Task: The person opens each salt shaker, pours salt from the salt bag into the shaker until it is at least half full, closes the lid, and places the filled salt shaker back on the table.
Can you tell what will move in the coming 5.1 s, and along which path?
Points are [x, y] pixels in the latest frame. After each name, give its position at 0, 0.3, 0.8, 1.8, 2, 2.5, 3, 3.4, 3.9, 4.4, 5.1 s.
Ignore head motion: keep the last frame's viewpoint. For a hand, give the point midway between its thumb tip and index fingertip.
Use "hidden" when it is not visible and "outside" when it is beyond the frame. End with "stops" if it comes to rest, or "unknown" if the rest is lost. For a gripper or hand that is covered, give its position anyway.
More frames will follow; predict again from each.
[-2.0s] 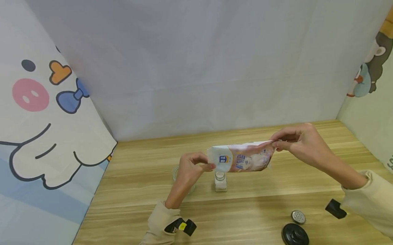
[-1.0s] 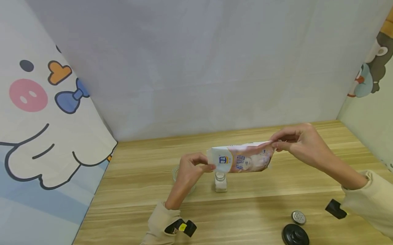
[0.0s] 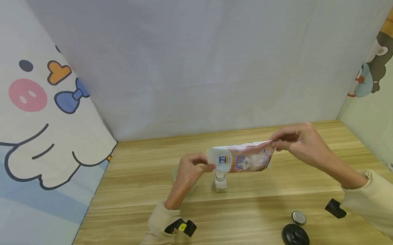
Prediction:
pink and white salt bag: [240, 158] [240, 158] [240, 158] [240, 157] [240, 158] [240, 158] [242, 159] [246, 160] [245, 163] [246, 168] [240, 159]
left hand: [210, 163] [210, 163] [210, 163] [210, 163] [211, 163] [210, 163] [211, 162] [212, 159] [215, 155] [224, 153] [215, 143]
right hand: [265, 141] [265, 141] [265, 141] [265, 141] [264, 141] [264, 141] [267, 145] [271, 151] [269, 162] [267, 174] [263, 165]

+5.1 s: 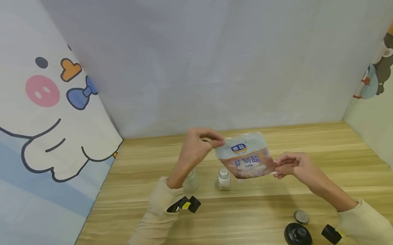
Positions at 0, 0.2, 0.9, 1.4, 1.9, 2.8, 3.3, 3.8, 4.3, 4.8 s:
pink and white salt bag: [245, 157] [239, 148] [211, 144] [210, 145] [205, 150] [203, 152] [202, 151] stops
left hand: [220, 140] [208, 136] [180, 142] [180, 147] [177, 154] [177, 157] stops
right hand: [267, 164] [264, 153] [238, 137] [235, 133] [229, 135] [226, 134] stops

